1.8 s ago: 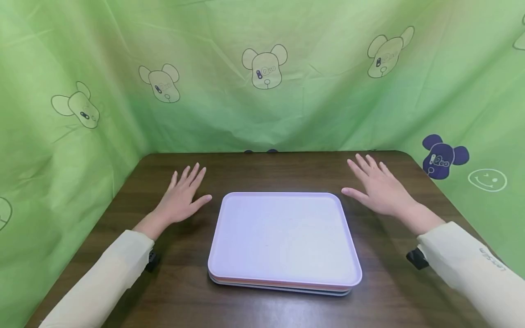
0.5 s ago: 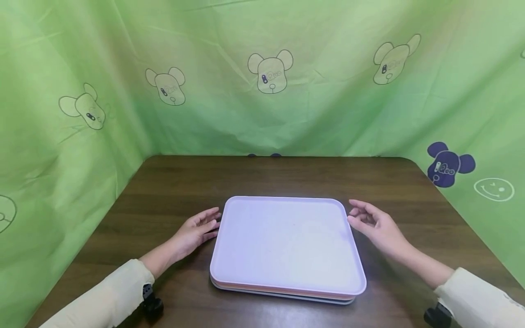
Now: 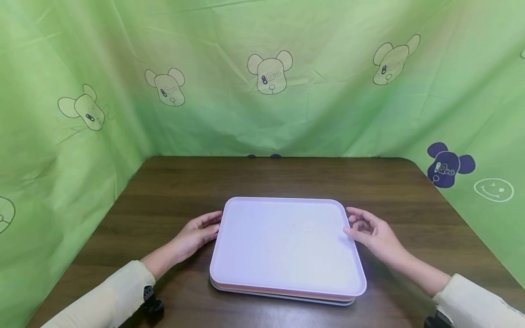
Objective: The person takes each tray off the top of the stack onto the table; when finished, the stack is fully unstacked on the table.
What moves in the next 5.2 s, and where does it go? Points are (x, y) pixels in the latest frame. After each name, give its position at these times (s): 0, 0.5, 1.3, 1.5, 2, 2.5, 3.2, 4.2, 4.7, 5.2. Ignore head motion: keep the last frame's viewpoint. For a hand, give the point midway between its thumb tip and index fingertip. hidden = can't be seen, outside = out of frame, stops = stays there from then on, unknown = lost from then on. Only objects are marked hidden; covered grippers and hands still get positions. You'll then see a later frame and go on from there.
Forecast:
lavender tray: (287, 243) (287, 244) (288, 243) (289, 242) (295, 238) (297, 235) (296, 228) (295, 186) (293, 175) (293, 170)
right hand: (360, 219) (358, 224) (360, 222) (360, 221) (364, 214) (364, 207) (361, 199) (361, 174) (357, 162) (355, 160)

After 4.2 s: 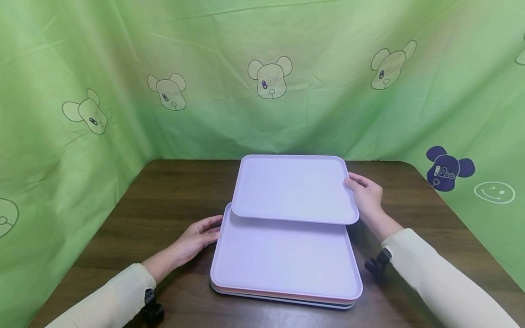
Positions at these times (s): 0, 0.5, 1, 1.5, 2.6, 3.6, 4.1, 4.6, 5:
lavender tray: (294, 188) (293, 177) (292, 172) (290, 178) (285, 181) stops
right hand: (360, 176) (356, 165) (354, 162) (349, 167) (341, 176) (340, 181) (343, 179) (348, 175) (351, 182)

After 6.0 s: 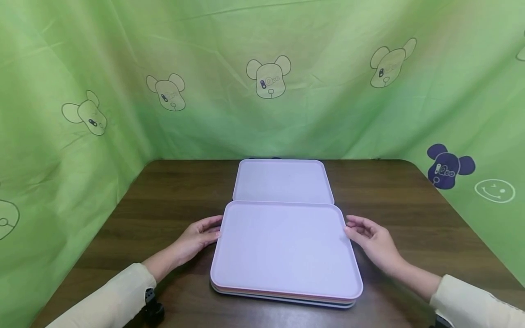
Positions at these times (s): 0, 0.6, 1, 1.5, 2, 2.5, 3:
lavender tray: (285, 248) (285, 248) (286, 248) (292, 244) (298, 242) (305, 239) (310, 236)
right hand: (358, 224) (356, 232) (357, 230) (363, 222) (367, 221) (373, 216) (378, 211)

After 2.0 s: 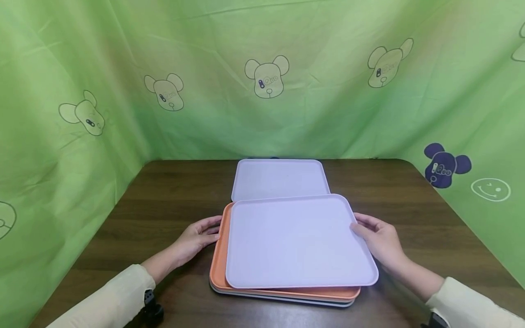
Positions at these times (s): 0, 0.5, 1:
lavender tray: (297, 241) (304, 238) (308, 236)
right hand: (365, 219) (370, 215) (376, 209)

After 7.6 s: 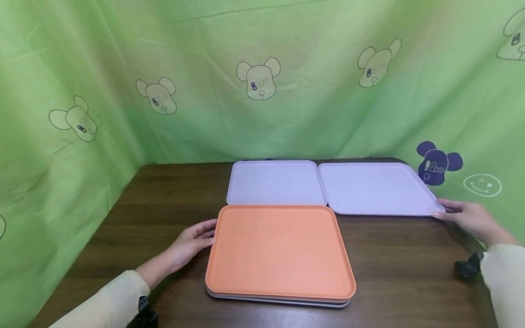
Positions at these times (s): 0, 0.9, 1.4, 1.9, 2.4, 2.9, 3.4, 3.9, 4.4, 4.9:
lavender tray: (377, 189) (372, 184) (370, 182) stops

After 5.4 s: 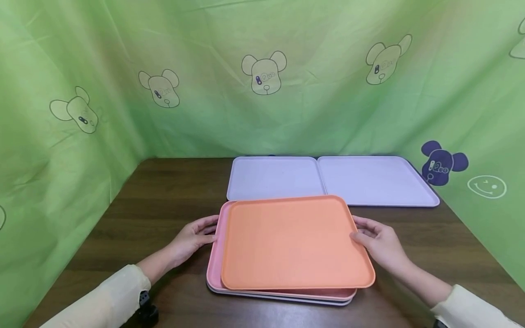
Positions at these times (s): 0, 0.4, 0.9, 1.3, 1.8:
orange tray: (294, 242) (310, 240) (322, 239) (326, 237) (340, 236)
right hand: (365, 224) (378, 218) (390, 214) (394, 213) (406, 211)

